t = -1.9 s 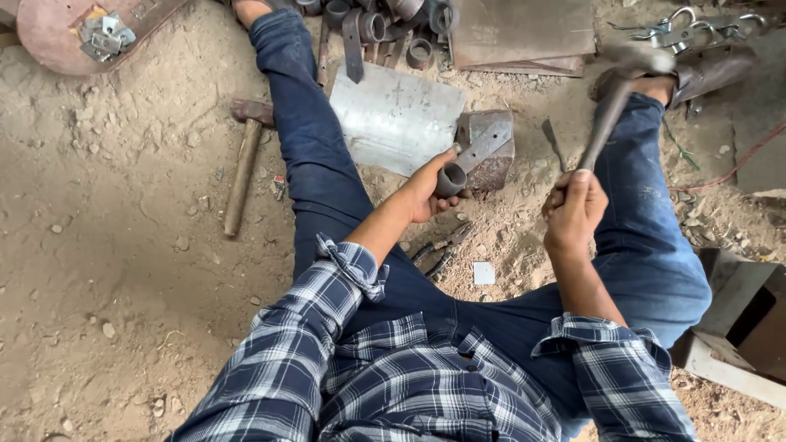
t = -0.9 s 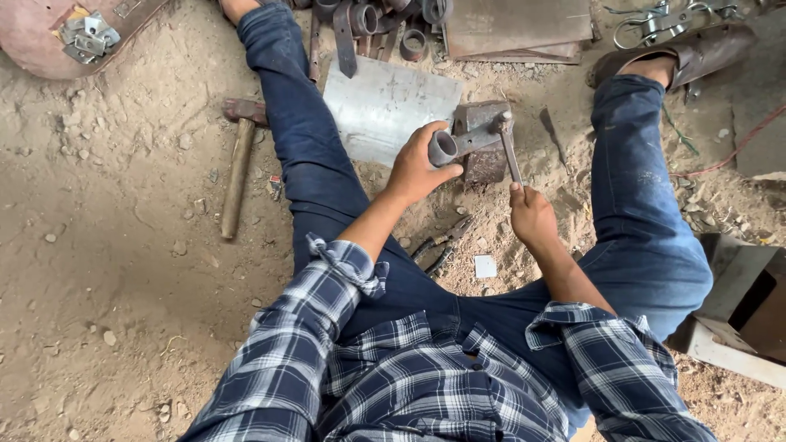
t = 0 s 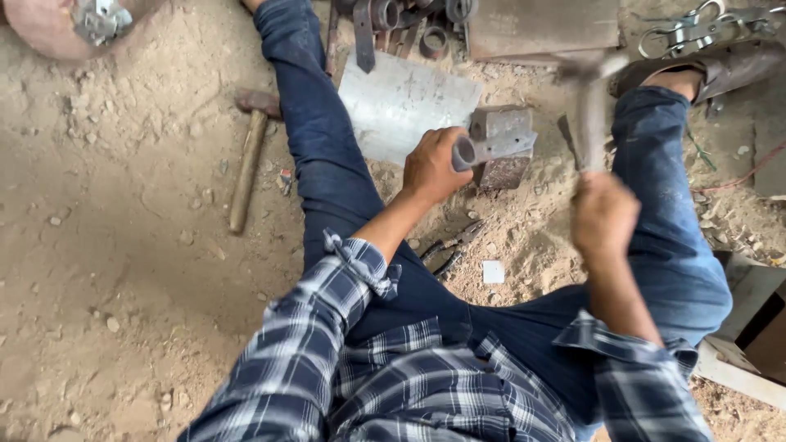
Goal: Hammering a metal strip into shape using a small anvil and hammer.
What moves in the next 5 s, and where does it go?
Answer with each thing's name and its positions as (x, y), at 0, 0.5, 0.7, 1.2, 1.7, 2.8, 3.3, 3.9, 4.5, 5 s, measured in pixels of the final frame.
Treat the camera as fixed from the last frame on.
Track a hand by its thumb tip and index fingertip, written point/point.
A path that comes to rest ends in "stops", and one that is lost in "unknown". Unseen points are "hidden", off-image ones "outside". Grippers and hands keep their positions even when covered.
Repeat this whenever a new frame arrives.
small metal-handled hammer: (592, 123) (531, 168) (661, 134) (597, 122) (548, 148) (540, 160) (662, 192) (774, 222) outside (571, 172)
right hand: (590, 177)/(578, 198) (550, 198)/(547, 213) (613, 183)/(598, 205) (586, 178)/(583, 193) (555, 190)/(550, 206) (557, 194)/(551, 219) (643, 210)/(625, 198) (749, 222)/(698, 214) (759, 206)/(723, 200) (566, 213)/(564, 225)

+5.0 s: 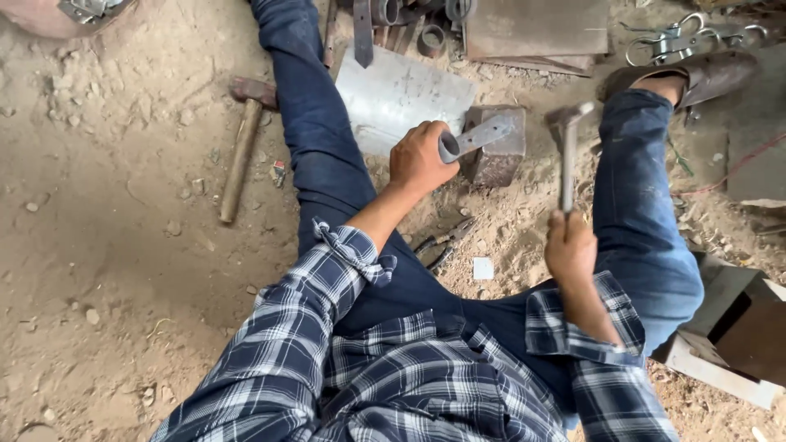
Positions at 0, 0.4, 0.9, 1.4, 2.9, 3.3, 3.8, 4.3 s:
small metal-handled hammer: (567, 166) (534, 170) (736, 234) (544, 150) (666, 130) (618, 168) (755, 234) (704, 112)
pointed metal strip with ring end: (474, 138) (474, 144) (482, 136) (488, 139) (502, 135) stops
left hand: (455, 160)/(450, 138) (452, 153)/(441, 138) (457, 161)/(451, 132) (462, 164)/(454, 131) (476, 162)/(471, 135) (484, 156)/(480, 120) stops
right hand: (561, 206)/(559, 219) (537, 211)/(543, 213) (713, 221)/(671, 237) (549, 194)/(547, 221) (637, 197)/(619, 217) (581, 214)/(571, 219) (745, 223)/(704, 232) (673, 183)/(643, 209)

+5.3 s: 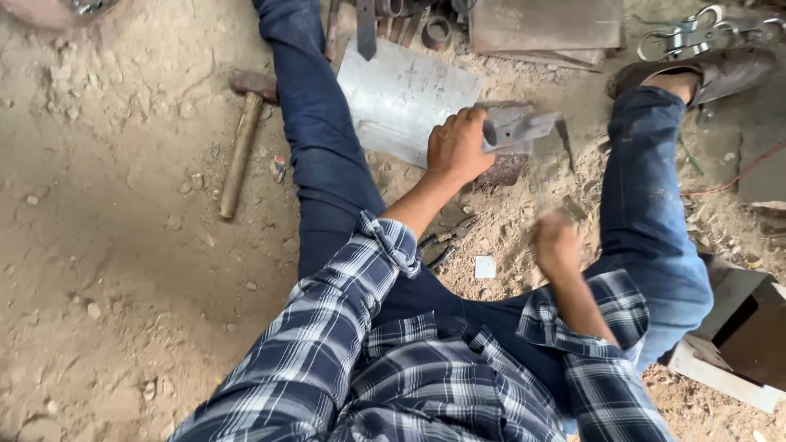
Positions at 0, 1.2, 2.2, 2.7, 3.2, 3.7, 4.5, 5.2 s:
small metal-handled hammer: (542, 172) (536, 159) (532, 164) (736, 212) (530, 162) (737, 191) (562, 171) (544, 174)
pointed metal strip with ring end: (517, 129) (504, 118) (507, 129) (515, 132) (512, 125) (513, 133) (515, 130) (489, 138)
left hand: (486, 153)/(480, 119) (478, 148)/(470, 118) (485, 154)/(478, 122) (487, 161)/(480, 125) (482, 154)/(479, 126) (485, 156)/(482, 122) (482, 155)/(478, 133) (453, 131)/(465, 153)
right hand: (570, 210)/(560, 226) (548, 202)/(538, 217) (528, 201)/(518, 206) (694, 221)/(656, 208) (535, 197)/(533, 219) (753, 210)/(698, 178) (548, 205)/(540, 226) (538, 213)/(534, 231)

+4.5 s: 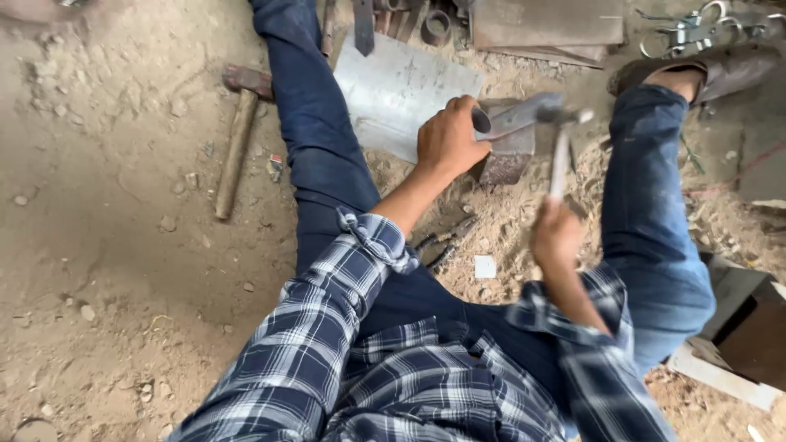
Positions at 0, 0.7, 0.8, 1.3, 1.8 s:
small metal-handled hammer: (560, 160) (542, 163) (542, 164) (551, 163) (532, 159)
pointed metal strip with ring end: (512, 118) (485, 126) (485, 124) (499, 127) (507, 133)
left hand: (479, 144)/(474, 121) (448, 119)/(461, 141) (450, 123)/(457, 137) (463, 120)/(469, 142) (484, 129)/(482, 135)

